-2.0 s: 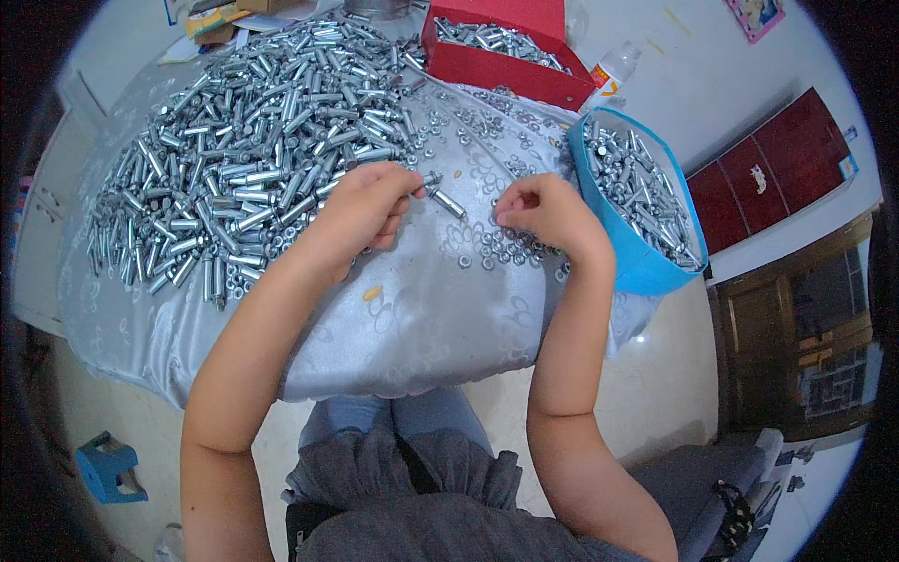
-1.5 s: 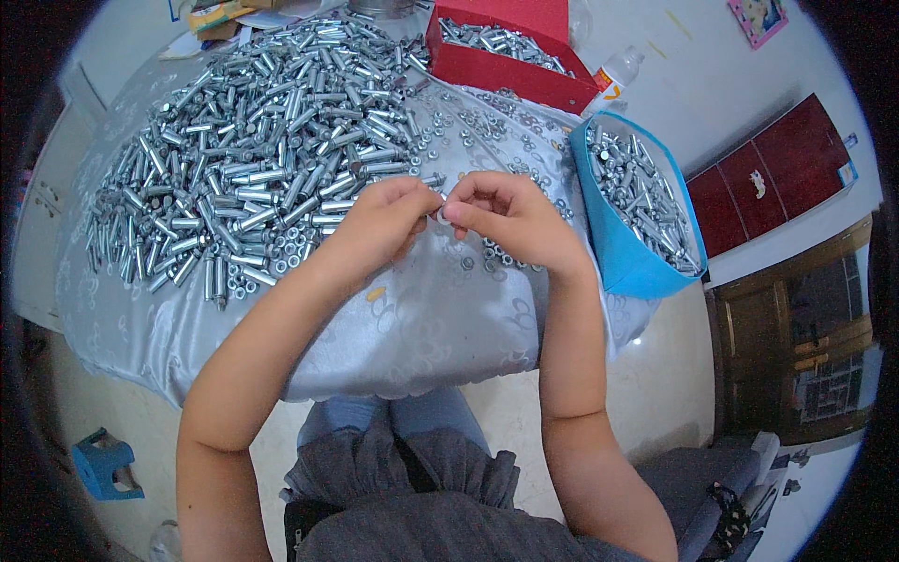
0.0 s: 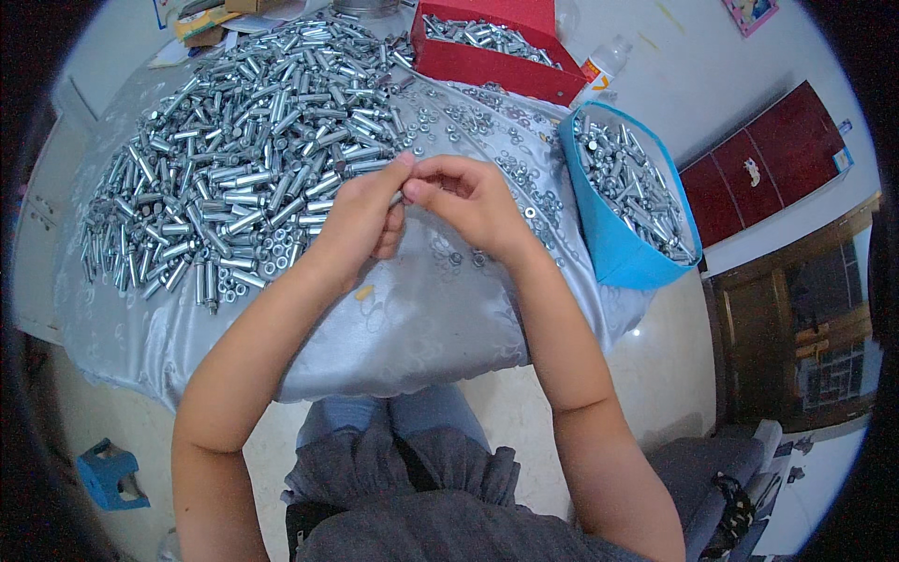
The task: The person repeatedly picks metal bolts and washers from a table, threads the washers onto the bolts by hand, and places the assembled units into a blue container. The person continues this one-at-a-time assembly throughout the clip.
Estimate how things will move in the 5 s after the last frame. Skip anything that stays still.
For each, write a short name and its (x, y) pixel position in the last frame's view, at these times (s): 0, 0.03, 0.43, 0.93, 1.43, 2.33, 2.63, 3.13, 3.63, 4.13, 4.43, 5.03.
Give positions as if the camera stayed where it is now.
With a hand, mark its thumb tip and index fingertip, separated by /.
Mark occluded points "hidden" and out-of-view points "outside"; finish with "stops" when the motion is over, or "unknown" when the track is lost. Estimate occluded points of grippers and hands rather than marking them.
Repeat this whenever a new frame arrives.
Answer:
silver expansion bolt: (396, 198) (396, 194) (402, 185) (383, 181) (390, 184) (399, 197) (395, 192) hidden hidden hidden hidden (403, 199)
small metal spring washer: hidden hidden hidden hidden (538, 156) (413, 184) (408, 184) hidden hidden hidden hidden hidden
silver hex nut: (455, 259) (455, 259) (455, 259) (455, 259) (455, 259) (455, 259) (455, 259) (455, 259) (455, 259) (445, 249) (439, 248) (418, 189)
left hand: (404, 160)/(406, 199) (400, 157)/(402, 196) (407, 152)/(400, 188) (394, 159)/(389, 186) (403, 164)/(394, 190) (405, 171)/(413, 203) (401, 164)/(408, 197) (426, 166)/(427, 205) (390, 142)/(395, 173) (398, 151)/(403, 178) (395, 149)/(402, 177) (404, 177)/(408, 200)
right hand: (415, 194)/(407, 181) (414, 194)/(407, 181) (414, 190)/(412, 176) (513, 159)/(517, 156) (520, 149)/(524, 148) (422, 178)/(415, 178) (422, 181)/(415, 180) (421, 195)/(419, 182) (468, 267)/(466, 241) (456, 254)/(454, 235) (456, 255)/(449, 233) (423, 207)/(430, 183)

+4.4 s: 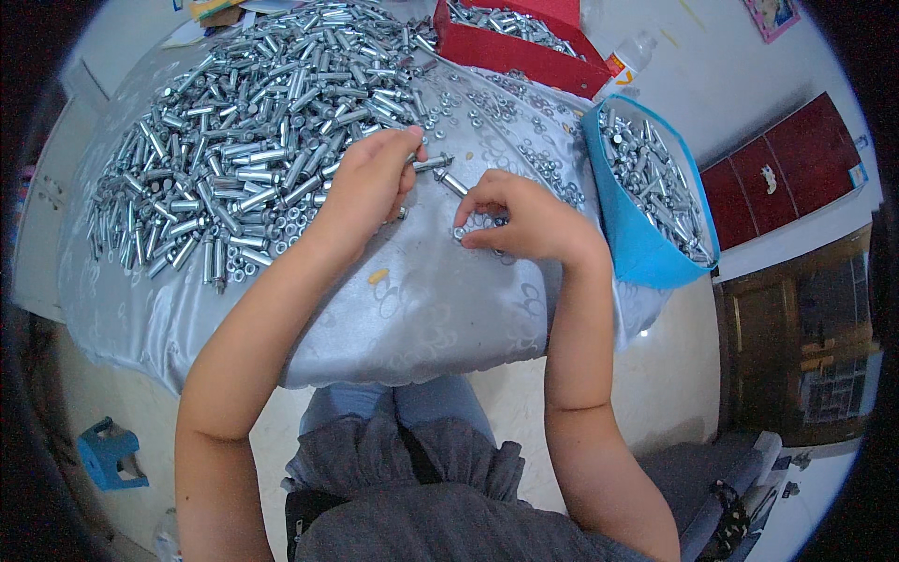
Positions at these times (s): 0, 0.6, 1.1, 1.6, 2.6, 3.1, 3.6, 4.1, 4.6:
silver expansion bolt: hidden (423, 181) (427, 176) (425, 185) (424, 187) (430, 186) (430, 186) (453, 182) (506, 198)
silver hex nut: (459, 233) (441, 169) (436, 170) (436, 181) (433, 186) (438, 187) (440, 184) hidden hidden
left hand: (418, 129)/(423, 159) (426, 158)/(428, 182) (422, 154)/(422, 170) (418, 163)/(424, 152) (412, 172)/(423, 156) (414, 166)/(429, 151) (409, 156)/(422, 140) (470, 202)/(458, 218) (347, 80)/(398, 109)
right hand: (475, 242)/(469, 219) (445, 190)/(452, 166) (440, 188)/(445, 169) (444, 186)/(443, 182) (444, 211)/(444, 178) (436, 178)/(441, 199) (426, 189)/(444, 229) (491, 126)/(484, 195) (538, 109)/(513, 165)

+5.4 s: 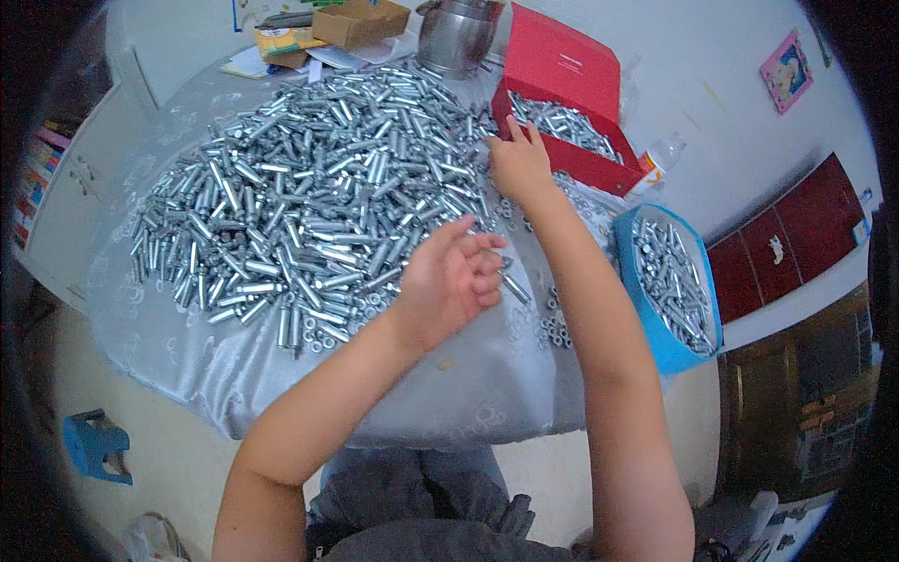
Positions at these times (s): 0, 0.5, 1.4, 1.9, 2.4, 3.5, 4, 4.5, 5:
thin threaded steel bolt: hidden hidden (534, 227) (505, 229) (500, 237) (492, 237) stops
left hand: (466, 217)/(504, 242) (471, 218)/(510, 245) (404, 216)/(407, 203) (302, 165)/(309, 155) (295, 152)/(315, 128) (303, 135)/(302, 122) (308, 139)/(302, 125) (306, 148)/(296, 119) (308, 148)/(297, 130)
right hand: (498, 154)/(497, 141) (481, 136)/(482, 136) (530, 242)/(528, 228) (502, 245)/(501, 230) (500, 247)/(498, 233) stops

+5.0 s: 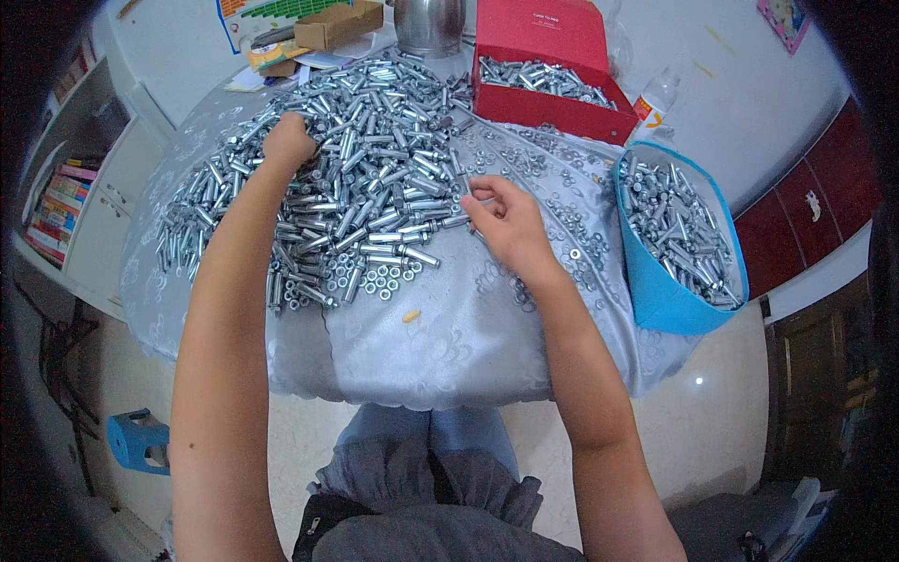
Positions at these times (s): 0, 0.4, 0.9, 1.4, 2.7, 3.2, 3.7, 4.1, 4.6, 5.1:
thin threaded steel bolt: (466, 187) (467, 185) (469, 189) (455, 210) (490, 190) (475, 218) (472, 216) (470, 215) (468, 213) (450, 211)
silver metal bolt sleeve: hidden hidden (362, 139) (444, 167) (472, 191) (467, 220) hidden hidden hidden hidden
small flat metal washer: hidden hidden hidden hidden hidden hidden hidden (547, 263) (542, 248) (457, 209)
left hand: (303, 140)/(293, 126) (281, 139)/(272, 127) (361, 143)/(354, 132) (445, 177)/(458, 164) (456, 193)/(458, 187) (471, 206)/(482, 223) (459, 196)/(467, 217) (456, 192)/(464, 210) (463, 202)/(469, 218) (443, 198)/(451, 212)
right hand: (466, 203)/(469, 189) (468, 202)/(471, 187) (468, 205)/(470, 189) (459, 223)/(459, 209) (483, 199)/(485, 180) (484, 202)/(491, 205) (560, 218)/(559, 209) (557, 267)/(563, 254) (541, 257)/(548, 251) (463, 212)/(467, 202)

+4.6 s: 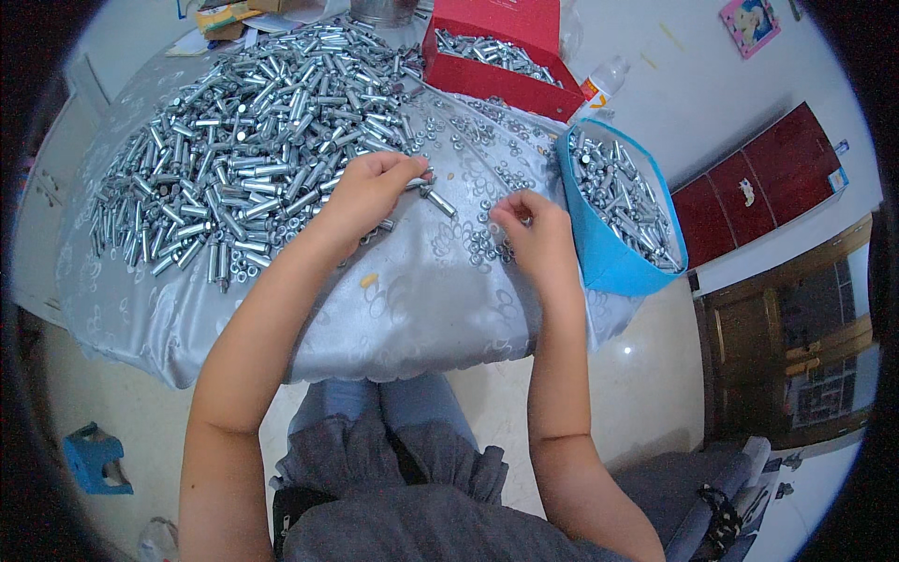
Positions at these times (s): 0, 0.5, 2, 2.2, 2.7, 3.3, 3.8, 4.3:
thin threaded steel bolt: (424, 174) (408, 171) (400, 174) (405, 174) (397, 156) (410, 167) (413, 175) (420, 178)
silver metal bolt sleeve: hidden hidden (383, 178) (391, 178) (385, 162) (396, 172) (402, 180) (408, 182)
small flat metal washer: (494, 211) (416, 169) (410, 170) (414, 170) hidden hidden hidden hidden
left hand: (421, 162)/(424, 180) (402, 157)/(408, 172) (392, 155)/(398, 172) (406, 149)/(407, 174) (396, 139)/(399, 164) (410, 152)/(409, 178) (416, 161)/(416, 184) (421, 162)/(421, 184)
right hand: (494, 219)/(500, 213) (423, 171)/(425, 162) (406, 181)/(414, 165) (412, 183)/(414, 165) (525, 138)/(528, 133) (506, 159)/(506, 156) stops

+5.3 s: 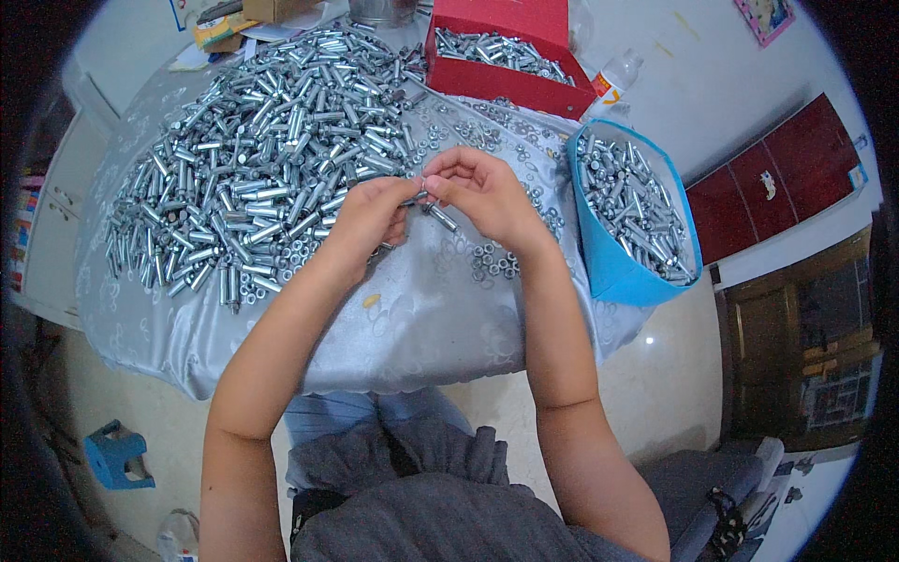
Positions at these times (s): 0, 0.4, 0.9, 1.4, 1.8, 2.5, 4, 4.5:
thin threaded steel bolt: (419, 195) (407, 197) hidden hidden hidden (410, 185) (393, 183) (401, 202)
silver metal bolt sleeve: (409, 201) (395, 201) hidden hidden hidden (399, 191) (383, 187) (392, 204)
small silver nut: hidden hidden hidden (505, 170) (447, 160) (420, 180) (402, 183) (411, 202)
left hand: (417, 180)/(421, 201) (404, 179)/(401, 199) (411, 173)/(416, 188) (412, 171)/(418, 180) (403, 164)/(409, 177) (402, 156)/(413, 189) (377, 144)/(389, 176) (389, 147)/(398, 182)
right hand: (430, 186)/(426, 173) (421, 190)/(420, 183) (465, 161)/(459, 145) (507, 176)/(511, 169) (456, 164)/(458, 159) (428, 179)/(420, 177) (422, 202)/(424, 168) (424, 210)/(427, 185)

